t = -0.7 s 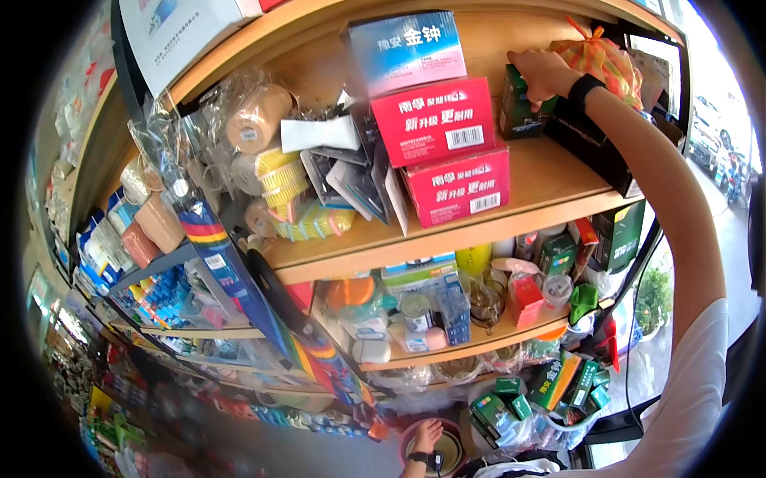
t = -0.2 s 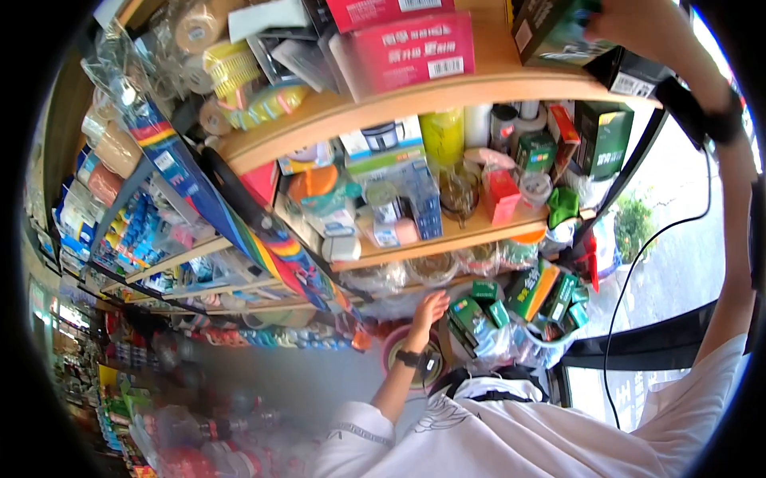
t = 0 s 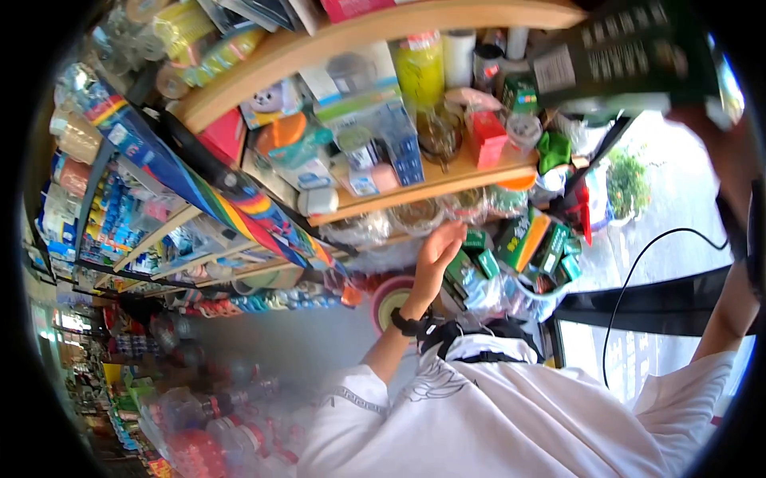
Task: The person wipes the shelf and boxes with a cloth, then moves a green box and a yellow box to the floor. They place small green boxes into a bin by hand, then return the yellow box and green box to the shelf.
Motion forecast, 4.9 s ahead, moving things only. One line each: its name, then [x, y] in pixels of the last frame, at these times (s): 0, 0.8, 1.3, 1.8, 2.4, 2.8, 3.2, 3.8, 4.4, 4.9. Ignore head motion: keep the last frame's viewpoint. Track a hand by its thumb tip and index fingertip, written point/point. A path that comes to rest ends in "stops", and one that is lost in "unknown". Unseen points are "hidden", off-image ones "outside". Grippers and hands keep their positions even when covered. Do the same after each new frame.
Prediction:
green cardboard box: [622, 60] [478, 266] [480, 258] [470, 276] [486, 269] [486, 260] [485, 252] [482, 254] stops
left hand: [457, 240]/[457, 219] [473, 278]/[467, 270] [467, 277]/[463, 273] [455, 285]/[445, 276] [470, 276]/[464, 271] [471, 271]/[465, 266] [470, 260]/[465, 260] [467, 257]/[451, 254] [436, 283]/[436, 285] [396, 343]/[397, 346]
right hand: [679, 121]/[680, 16] [660, 368]/[655, 328] [650, 377]/[645, 350] [593, 374]/[570, 351] [558, 354]/[524, 333] [541, 301]/[537, 294] [551, 303]/[544, 298] [548, 306]/[545, 313] [531, 258]/[523, 256] [559, 168]/[567, 153]

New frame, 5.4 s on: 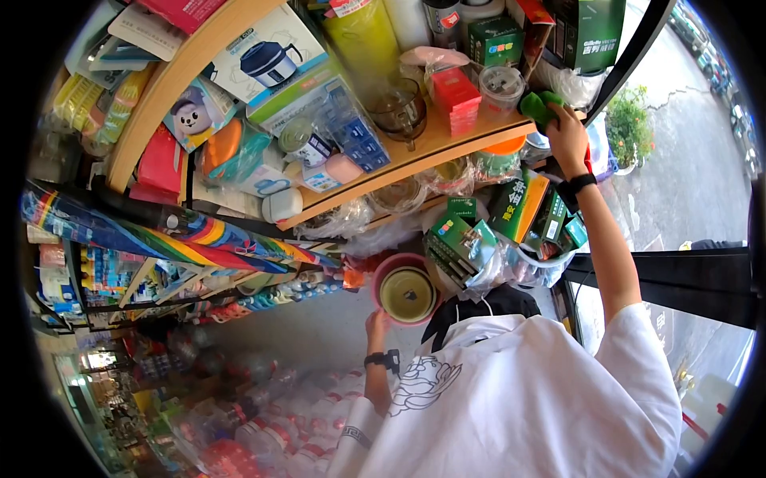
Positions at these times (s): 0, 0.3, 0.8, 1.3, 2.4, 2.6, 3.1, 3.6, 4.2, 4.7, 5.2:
green and gray cloth: [540, 108] [555, 174] [490, 246] [477, 295] [428, 281] [426, 280] [421, 272] [481, 211] [482, 247] [548, 219] outside
thin tape roll: hidden hidden hidden [545, 181] [550, 127] [540, 113] [536, 107] stops
left hand: [380, 305]/[384, 306] [388, 286]/[390, 285] [494, 249]/[487, 219] [474, 288]/[478, 271] [430, 275]/[427, 268] [429, 273]/[424, 261] [425, 266]/[418, 251] [459, 214]/[461, 200] [465, 228]/[464, 218] [433, 225]/[453, 221] [293, 203]/[305, 191]
right hand: [555, 118]/[552, 102] [583, 172]/[572, 161] [504, 227]/[495, 218] [488, 295]/[491, 267] [552, 146]/[553, 139] [543, 127]/[542, 120] [547, 130]/[548, 115] [488, 234]/[490, 200] [501, 243]/[488, 235] [640, 160]/[589, 140] unknown

